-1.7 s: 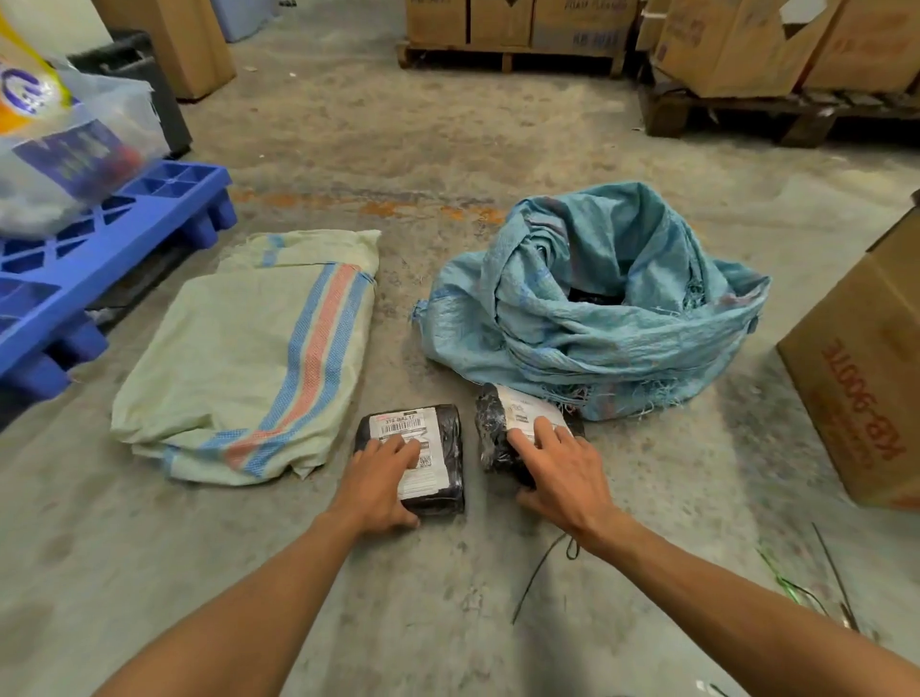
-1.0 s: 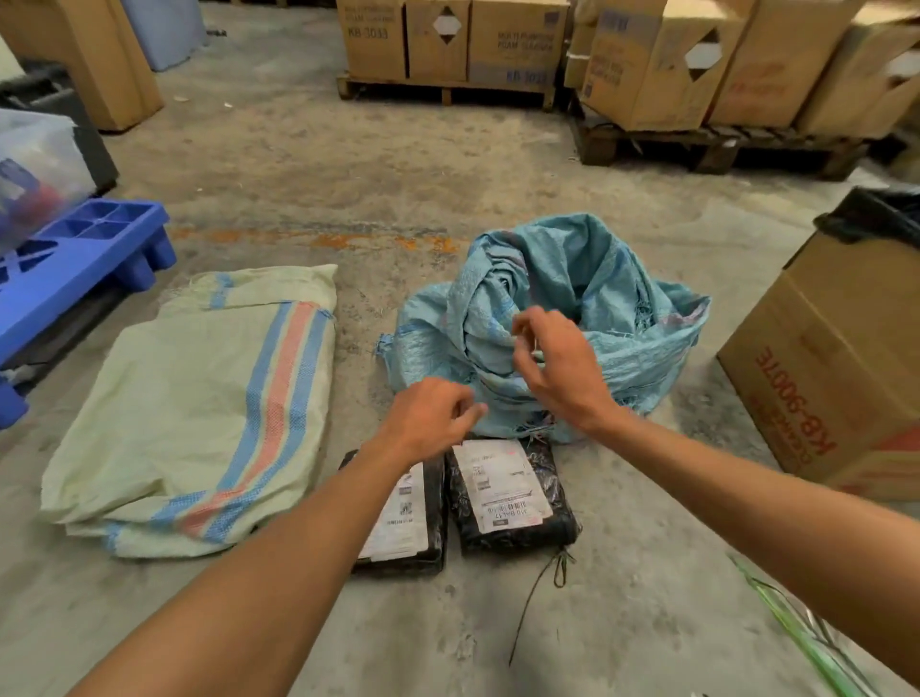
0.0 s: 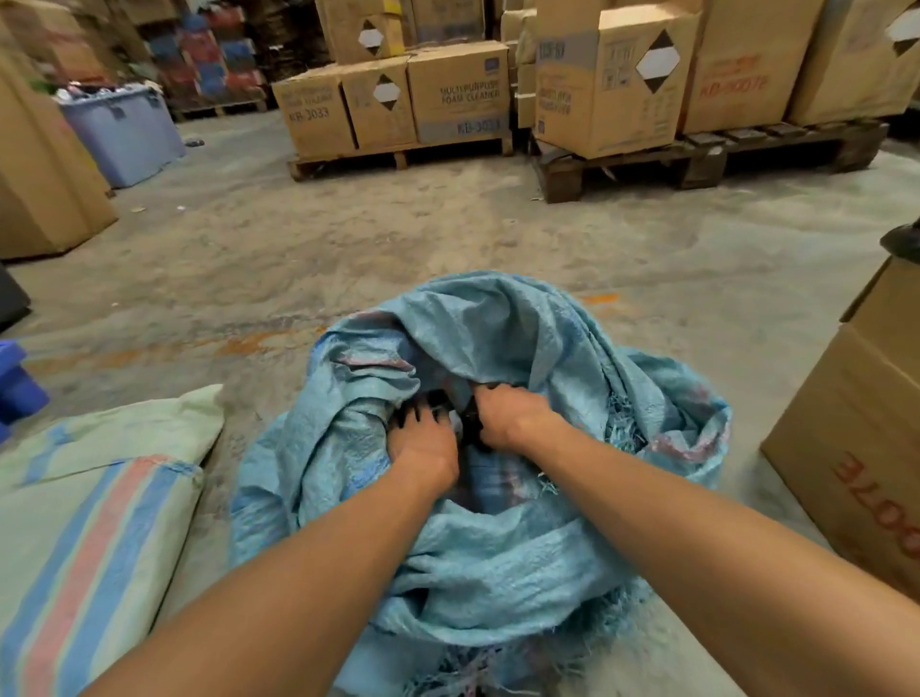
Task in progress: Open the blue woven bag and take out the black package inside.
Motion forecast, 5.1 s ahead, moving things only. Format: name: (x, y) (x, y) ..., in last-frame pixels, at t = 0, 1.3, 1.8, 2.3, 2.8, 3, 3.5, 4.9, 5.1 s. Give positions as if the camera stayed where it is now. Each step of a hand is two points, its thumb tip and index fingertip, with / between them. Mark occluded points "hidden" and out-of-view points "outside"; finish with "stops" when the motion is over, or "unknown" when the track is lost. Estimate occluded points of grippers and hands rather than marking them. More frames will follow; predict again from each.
blue woven bag: (482, 481) (452, 535) (452, 535) (452, 535) (452, 535) (452, 535) (452, 535) (482, 494) (480, 492)
black cylindrical package with white label: (425, 414) (437, 350) outside outside outside outside stops
round black plastic-wrapped package: (477, 417) (507, 418) (599, 486) (582, 688) outside outside outside stops
left hand: (439, 452)/(437, 404) (467, 364)/(462, 362) outside/(396, 573) outside outside/(520, 693) outside/(515, 685) (441, 511)/(489, 513) (418, 502)/(425, 501) (408, 450)/(421, 441)
right hand: (481, 424)/(475, 398) (506, 452)/(476, 373) (577, 615)/(566, 435) outside/(552, 642) outside/(522, 628) (546, 692)/(548, 657) (516, 393)/(503, 405) (560, 432)/(553, 424) (538, 434)/(526, 432)

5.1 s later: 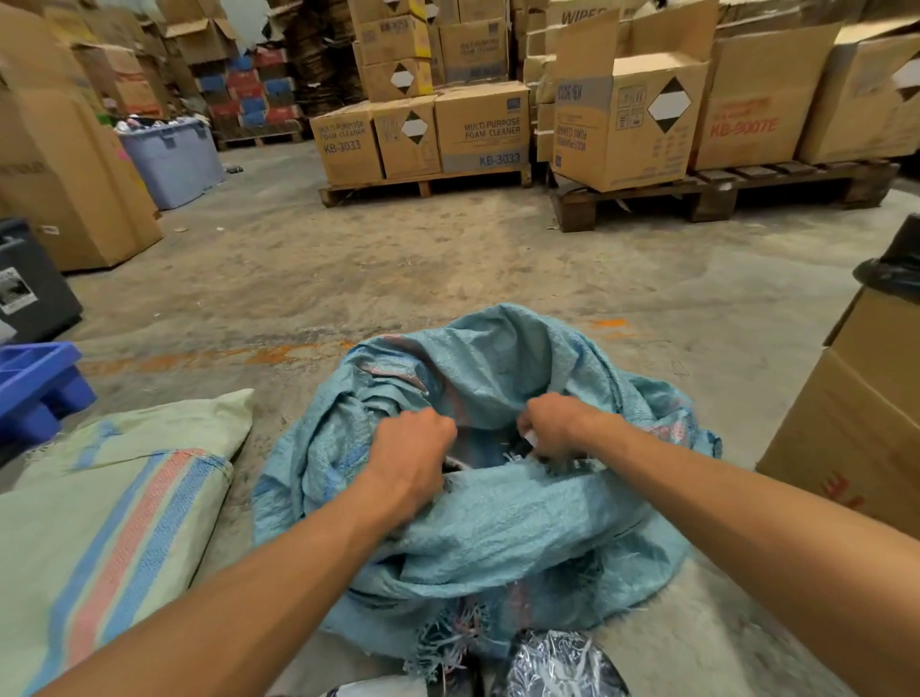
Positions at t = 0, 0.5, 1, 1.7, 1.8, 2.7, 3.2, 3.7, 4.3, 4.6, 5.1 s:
blue woven bag: (486, 489) (468, 548) (468, 548) (468, 548) (468, 548) (468, 548) (475, 503) (477, 499) (477, 505) (478, 508) (449, 518)
black hollow cylindrical package: (448, 466) (447, 358) (514, 530) outside outside outside stops
small black cylindrical package with label: (523, 446) (534, 352) (658, 483) outside outside outside stops
black cylindrical package with white label: hidden hidden hidden hidden hidden hidden hidden hidden (400, 509) (419, 486) (382, 472)
chunky black plastic-wrapped package: hidden hidden hidden hidden hidden hidden hidden hidden (500, 467) (507, 420) (506, 344)
left hand: (422, 446)/(434, 440) (395, 338)/(390, 334) (447, 511)/(413, 534) outside outside (563, 562)/(538, 563) (477, 506)/(452, 516) (414, 460)/(405, 448) (389, 476)/(388, 457) (391, 488)/(398, 444) (387, 515)/(375, 398)
right hand: (541, 440)/(531, 439) (533, 341)/(554, 340) (695, 539)/(719, 505) outside outside (610, 512)/(592, 498) (499, 497)/(512, 511) (517, 516)/(519, 511) (507, 495)/(521, 463) (501, 423)/(518, 399) (530, 302)/(541, 310)

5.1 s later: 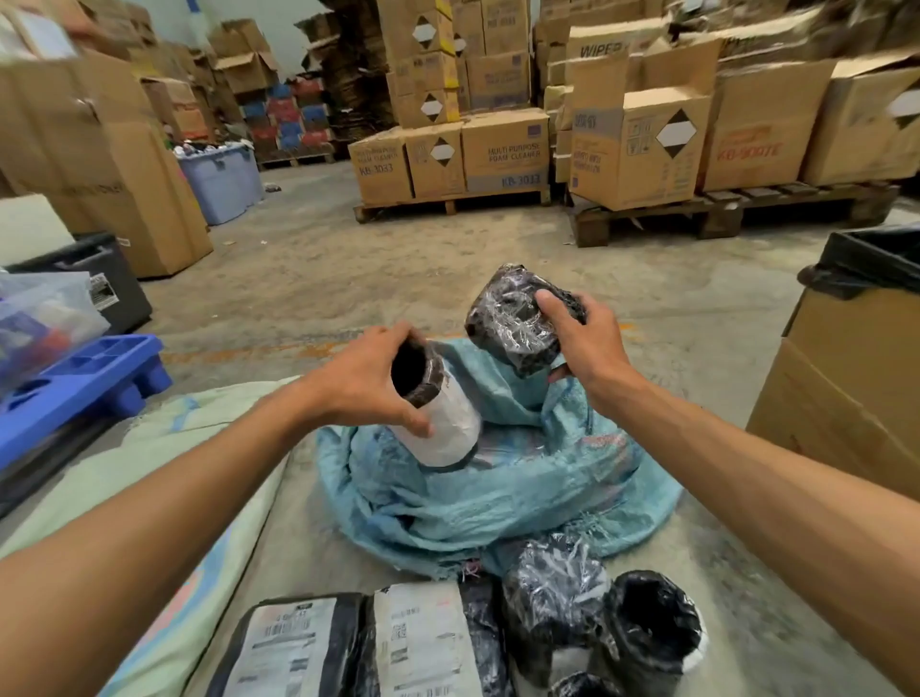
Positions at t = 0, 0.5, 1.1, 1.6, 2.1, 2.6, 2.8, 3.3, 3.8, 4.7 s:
blue woven bag: (496, 467) (496, 467) (496, 467) (496, 467) (496, 467) (487, 462) (483, 460) (463, 459) (449, 470) (456, 475)
black cylindrical package with white label: (433, 405) (376, 676) outside outside outside stops
chunky black plastic-wrapped package: (520, 319) (507, 614) outside outside outside stops
small black cylindrical package: hidden hidden hidden hidden hidden hidden hidden (392, 418) (396, 431) (498, 423)
left hand: (438, 429)/(428, 356) outside/(380, 607) outside outside (454, 536)/(456, 531) (454, 447)/(444, 448) (427, 453)/(422, 450) (383, 455)/(377, 449) (363, 475)/(356, 467) (398, 466)/(380, 460)
right hand: (538, 291)/(547, 300) (502, 567)/(507, 564) (578, 689)/(600, 682) (560, 672)/(622, 678) (494, 427)/(512, 445) (517, 462)/(510, 458) (500, 440)/(493, 435) (400, 421)/(402, 416) (410, 395)/(409, 395) (484, 402)/(487, 394)

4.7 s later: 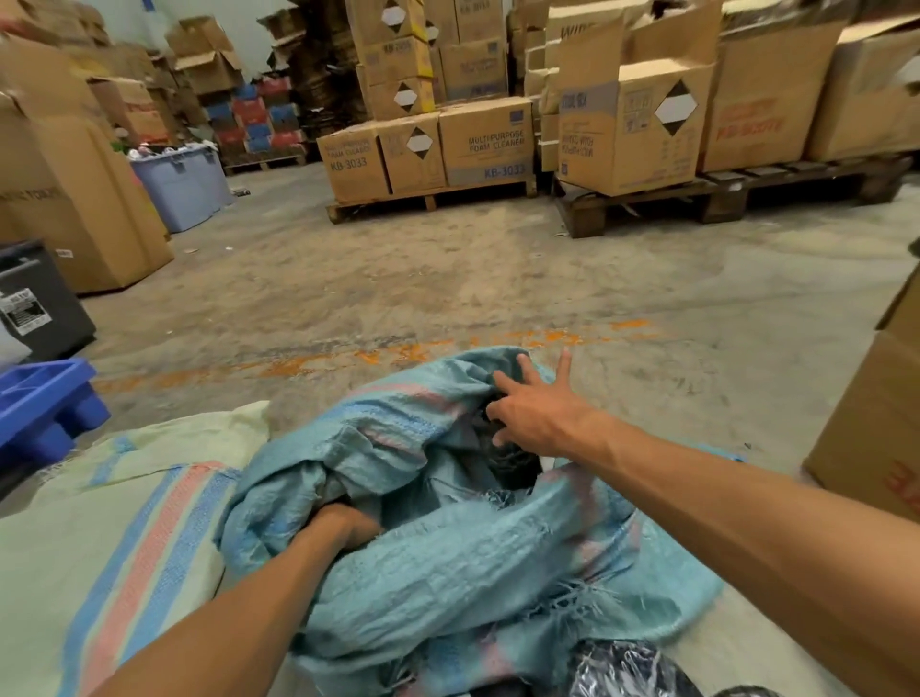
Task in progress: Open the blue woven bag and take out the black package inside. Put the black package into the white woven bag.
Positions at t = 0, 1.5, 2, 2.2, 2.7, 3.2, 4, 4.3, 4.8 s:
blue woven bag: (460, 525) (507, 560) (507, 560) (507, 560) (507, 560) (507, 560) (548, 499) (547, 504) (537, 506)
small black cylindrical package: (513, 460) (377, 511) outside outside outside outside hidden hidden hidden
left hand: (384, 518)/(362, 508) outside/(244, 580) outside outside unknown
right hand: (492, 431)/(495, 419) (421, 460)/(445, 454) outside outside outside outside (574, 488)/(561, 454) (594, 446)/(593, 449) (656, 474)/(698, 455)

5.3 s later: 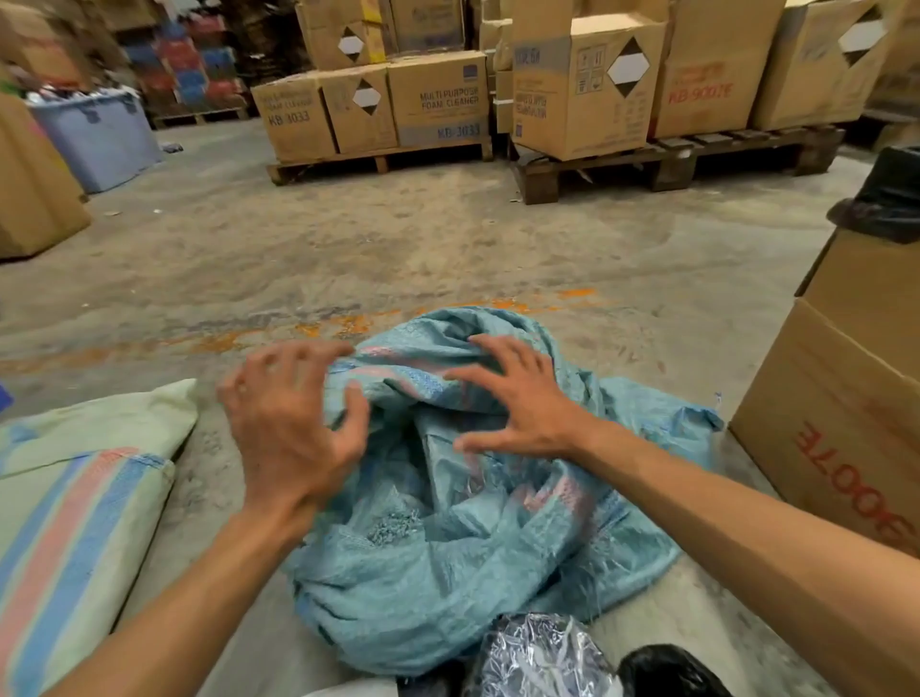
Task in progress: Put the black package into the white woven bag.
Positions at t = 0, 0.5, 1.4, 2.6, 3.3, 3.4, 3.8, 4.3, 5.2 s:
blue woven bag: (482, 489) (503, 486) (511, 485) (501, 437) (496, 460) (495, 457) (488, 435) (491, 380) (507, 451)
left hand: (352, 383)/(345, 351) (408, 487)/(381, 456) (424, 483)/(406, 410) (433, 494)/(415, 466) (358, 456)/(302, 481) (343, 464)/(310, 485) (263, 393)/(230, 383) (286, 153)/(356, 225) (419, 530)/(407, 488)
right hand: (454, 448)/(443, 375) (500, 543)/(447, 505) (506, 499)/(472, 496) (531, 486)/(536, 462) (597, 451)/(607, 435) (606, 440)/(617, 403) (687, 342)/(695, 285) (561, 192)/(652, 73) (627, 409)/(608, 379)

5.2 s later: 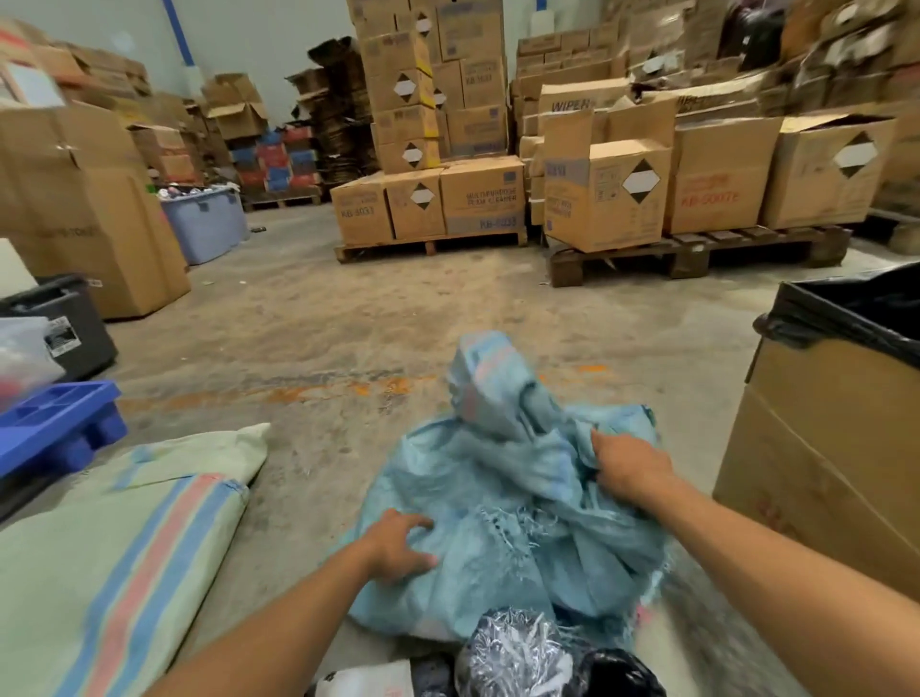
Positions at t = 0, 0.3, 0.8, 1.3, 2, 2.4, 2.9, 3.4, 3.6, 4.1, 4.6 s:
blue woven bag: (510, 496) (518, 518) (481, 491) stops
white striped woven bag: (122, 553) (122, 553) (122, 553) (122, 553) (63, 659) (23, 664) (39, 589) outside (4, 571) (31, 503) (50, 450)
left hand: (435, 553)/(429, 521) (429, 560)/(417, 551) (340, 493)/(344, 493) (27, 581)/(48, 568) outside outside outside outside outside outside outside
right hand: (604, 466)/(592, 441) (624, 519)/(622, 497) (428, 466)/(428, 410) (50, 562)/(111, 481) outside outside/(13, 578) (49, 440)/(38, 454) outside outside outside outside

